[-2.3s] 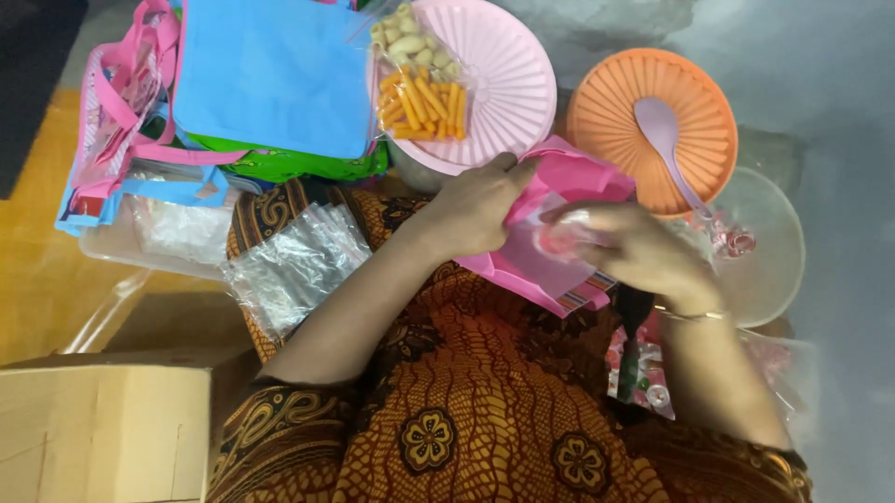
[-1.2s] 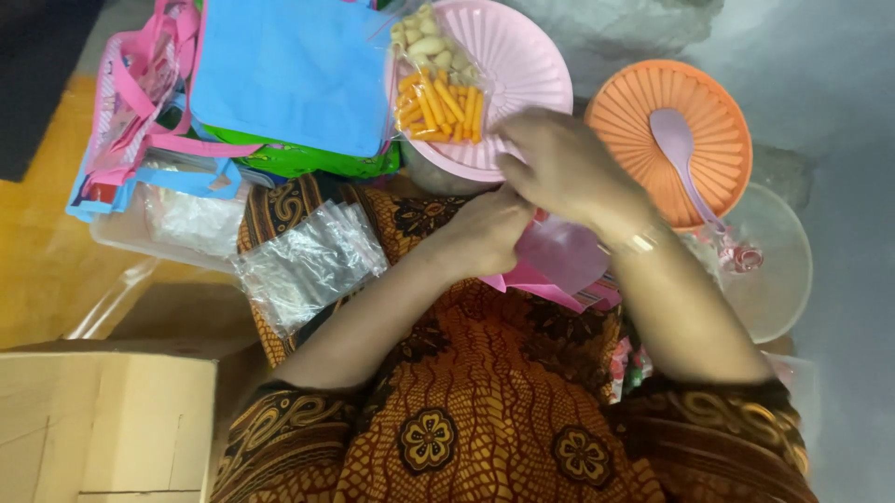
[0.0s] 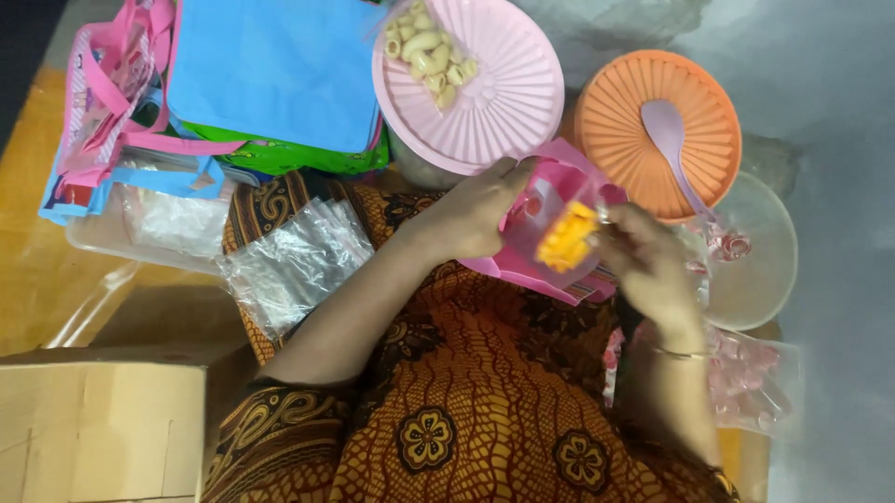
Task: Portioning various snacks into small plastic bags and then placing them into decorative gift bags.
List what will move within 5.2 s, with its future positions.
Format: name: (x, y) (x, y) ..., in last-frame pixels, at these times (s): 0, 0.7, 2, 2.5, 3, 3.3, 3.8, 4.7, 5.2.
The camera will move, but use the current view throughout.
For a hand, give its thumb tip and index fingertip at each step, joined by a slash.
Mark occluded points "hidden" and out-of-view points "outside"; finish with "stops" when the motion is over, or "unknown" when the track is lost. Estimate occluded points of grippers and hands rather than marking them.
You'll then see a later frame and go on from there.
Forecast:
packet of orange stick snacks: (566, 236) (523, 247) (518, 246) (520, 251) (519, 249) (518, 247) (518, 245) (533, 240) (536, 241)
packet of pale macaroni snacks: (428, 52) (428, 52) (564, 246) (514, 211) (499, 208) (505, 203) (525, 205) (547, 199) (535, 200)
left hand: (491, 232)/(534, 158) (487, 230)/(529, 147) (493, 229)/(532, 148) (480, 224)/(524, 163) (465, 211)/(487, 184) (459, 211)/(480, 179) (479, 211)/(520, 155) (483, 158)/(495, 176) (417, 126)/(406, 111)
right hand: (584, 245)/(584, 227) (529, 260)/(532, 244) (589, 271)/(575, 225) (521, 214)/(524, 186) (498, 229)/(495, 186) (503, 224)/(520, 179) (536, 193)/(560, 153) (623, 165)/(615, 148) (684, 256)/(684, 238)

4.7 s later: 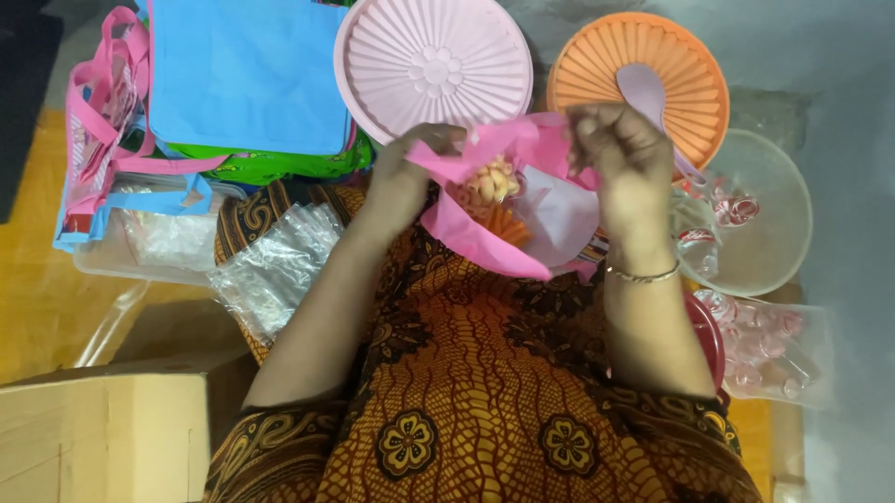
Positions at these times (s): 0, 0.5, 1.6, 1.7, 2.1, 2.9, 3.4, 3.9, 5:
pink LOL Surprise gift bag: (515, 198) (527, 197) (523, 199) (521, 197) (512, 198) (518, 199) (521, 202) (536, 185) (453, 14)
packet of orange stick snacks: (501, 224) (510, 224) (499, 225) (499, 226) (486, 227) (491, 225) (493, 224) (520, 238) hidden
packet of pale macaroni snacks: (491, 182) (491, 184) (481, 193) (490, 182) (480, 188) (487, 180) (488, 183) (518, 185) (432, 4)
clear packet of red-and-white candy: (696, 246) (696, 246) (696, 246) (725, 235) (543, 226) hidden hidden hidden hidden
left hand: (439, 147)/(457, 164) (370, 124)/(358, 111) (432, 206)/(432, 183) (432, 210)/(438, 203) (435, 235)/(450, 169) (457, 196)/(446, 155) (464, 175)/(461, 168) (484, 155)/(490, 154) outside
right hand: (583, 134)/(572, 117) (671, 219)/(668, 200) (718, 247)/(725, 256) (748, 240)/(747, 237) (542, 248)/(550, 214) (526, 251)/(520, 228) (587, 239)/(579, 228) (609, 220)/(597, 221) (537, 56)/outside

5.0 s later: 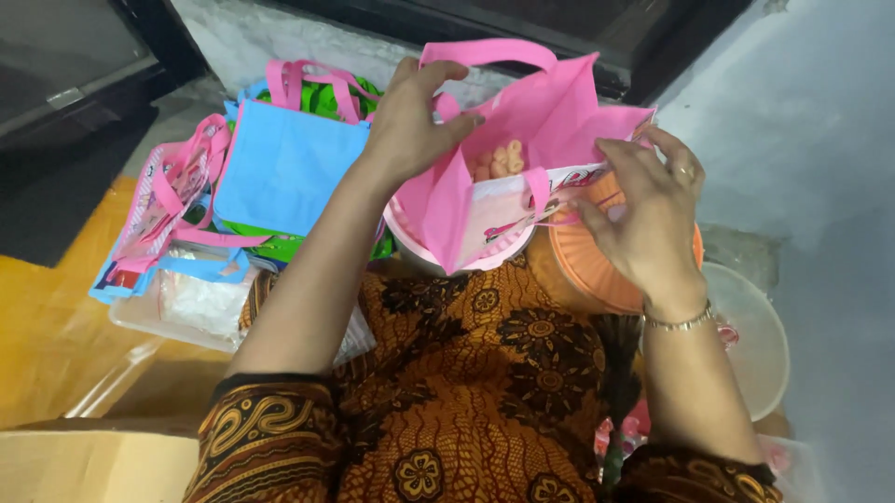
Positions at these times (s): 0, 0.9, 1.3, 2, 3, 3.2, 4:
pink LOL Surprise gift bag: (510, 168) (488, 171) (495, 162) (489, 182) (498, 186) (500, 186) (498, 196)
packet of pale macaroni snacks: (498, 161) hidden hidden (494, 177) (489, 180) (499, 174) hidden
left hand: (473, 120)/(462, 76) (427, 165)/(414, 156) (441, 182)/(422, 181) (485, 119)/(490, 102) (482, 128)/(485, 125) (492, 137)/(483, 136) (502, 146)/(499, 157)
right hand: (567, 203)/(593, 144) (469, 201)/(477, 158) (442, 204)/(450, 202) (551, 179)/(539, 157) (561, 198)/(561, 191) (550, 179)/(547, 175) (539, 157)/(539, 158)

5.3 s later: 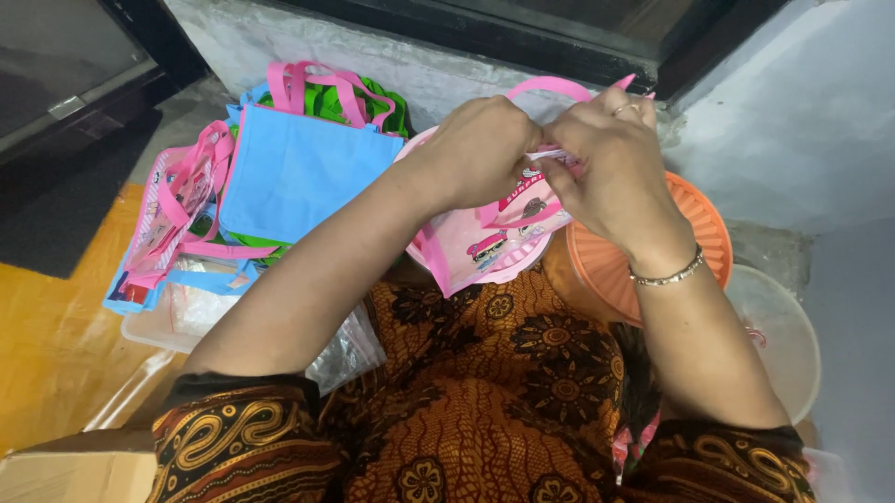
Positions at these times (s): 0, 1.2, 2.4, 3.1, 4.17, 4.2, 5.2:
pink LOL Surprise gift bag: (503, 210) (509, 192) (502, 201) (499, 198) (503, 210) (502, 210) (493, 171)
left hand: (508, 160)/(518, 159) (450, 197)/(451, 158) (426, 186)/(418, 172) (424, 183)/(420, 155) (449, 115)/(445, 86) (447, 141)/(451, 103) (453, 157)/(435, 165)
right hand: (549, 162)/(547, 154) (546, 149)/(547, 147) (581, 205)/(588, 169) (570, 168)/(585, 148) (593, 98)/(591, 103) (592, 94)/(592, 104) (669, 332)/(674, 331)

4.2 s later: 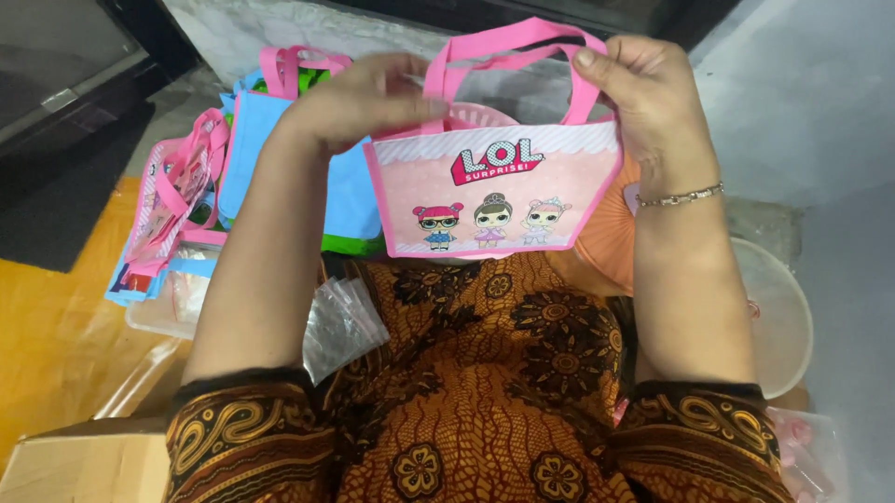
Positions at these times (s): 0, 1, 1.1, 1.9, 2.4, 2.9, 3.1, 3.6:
pink LOL Surprise gift bag: (494, 189) (484, 148) (486, 149) (482, 150) (482, 148) (487, 138) stops
dark feather duster with green handle: hidden (637, 340) (637, 340) (661, 352) (815, 340) (605, 176) (579, 164) (572, 168)
left hand: (433, 117)/(437, 77) (442, 135)/(424, 144) (447, 137)/(435, 136) (441, 135)/(434, 141) (449, 142)/(445, 134) (445, 148)/(445, 137) (441, 146)/(442, 134) (440, 146)/(436, 138)
right hand: (584, 62)/(585, 72) (667, 308)/(672, 306) (690, 325)/(693, 325) (670, 383)/(661, 378) (758, 432)/(771, 394) (568, 253)/(568, 259) (539, 231)/(539, 231) (526, 226)/(525, 233)

